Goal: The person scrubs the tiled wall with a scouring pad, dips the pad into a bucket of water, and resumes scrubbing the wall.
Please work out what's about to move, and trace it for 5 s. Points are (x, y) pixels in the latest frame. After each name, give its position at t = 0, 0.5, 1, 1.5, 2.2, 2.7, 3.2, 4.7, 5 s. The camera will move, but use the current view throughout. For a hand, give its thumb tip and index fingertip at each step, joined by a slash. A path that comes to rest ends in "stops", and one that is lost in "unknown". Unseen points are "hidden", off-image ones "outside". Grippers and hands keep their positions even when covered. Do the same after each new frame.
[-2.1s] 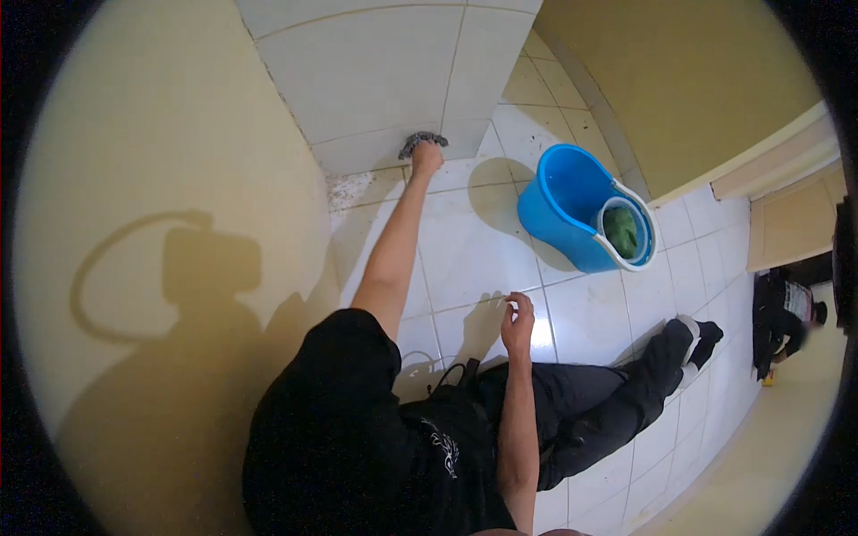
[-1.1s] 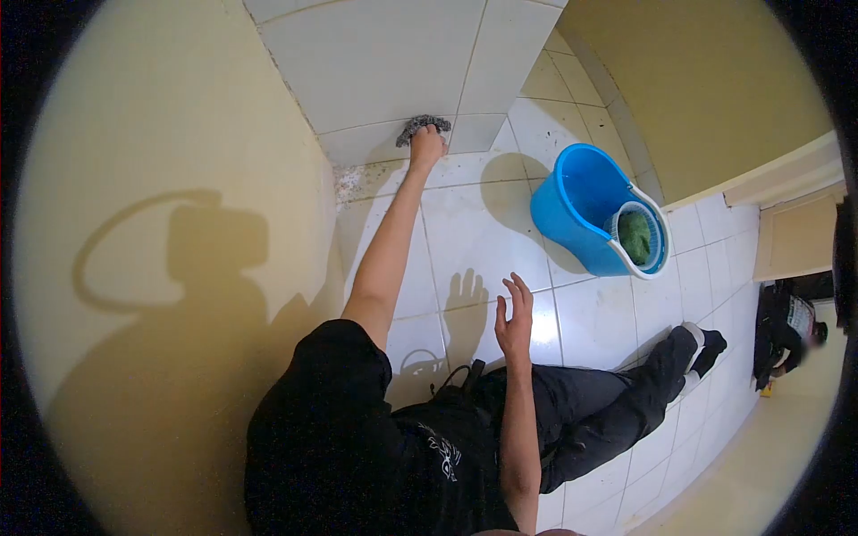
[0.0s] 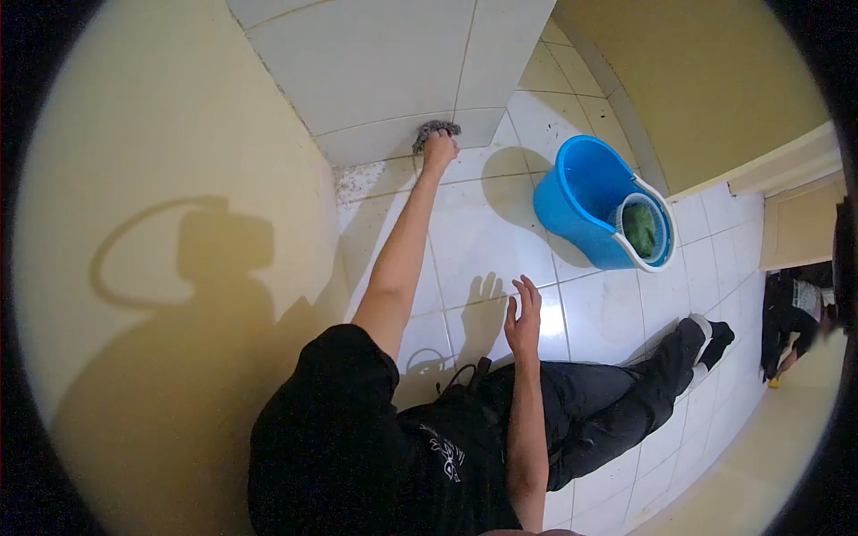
grey scouring pad: (436, 133) (433, 117) (437, 128) (435, 137) (433, 132) (389, 123) (401, 144) (414, 139) (381, 131)
left hand: (443, 125)/(452, 135) (444, 117)/(449, 126) (448, 123)/(452, 136) (453, 144)/(444, 138) (444, 135)/(443, 142) (398, 121)/(405, 136) (405, 140)/(411, 149) (426, 142)/(421, 147) (395, 142)/(396, 145)

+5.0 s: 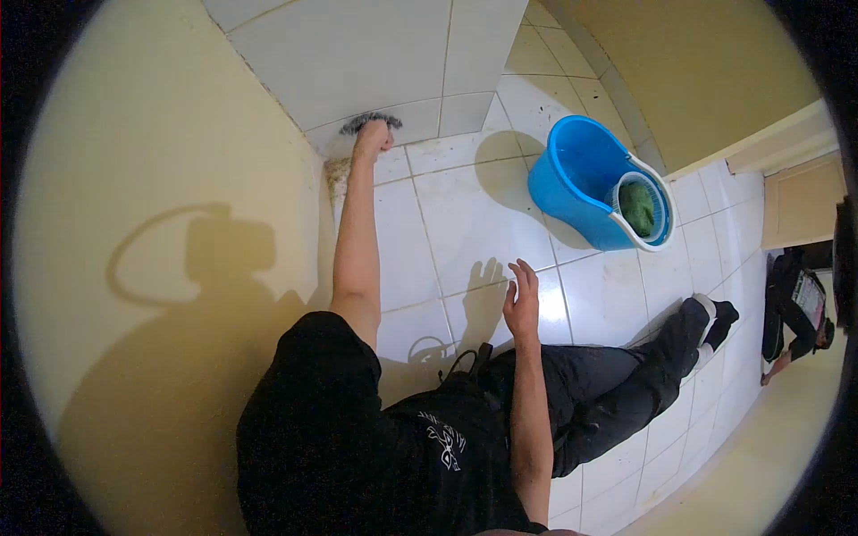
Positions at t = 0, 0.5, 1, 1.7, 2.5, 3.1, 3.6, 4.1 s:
grey scouring pad: (370, 122) (336, 139) (347, 138) (353, 129) (368, 128) (343, 144) (330, 142) (337, 143)
left hand: (385, 132)/(386, 135) (343, 138)/(347, 145) (364, 138)/(359, 146) (368, 141)/(364, 140) (380, 142)/(377, 141) (357, 147)/(352, 145) (345, 147)/(341, 147) (349, 151)/(344, 150)

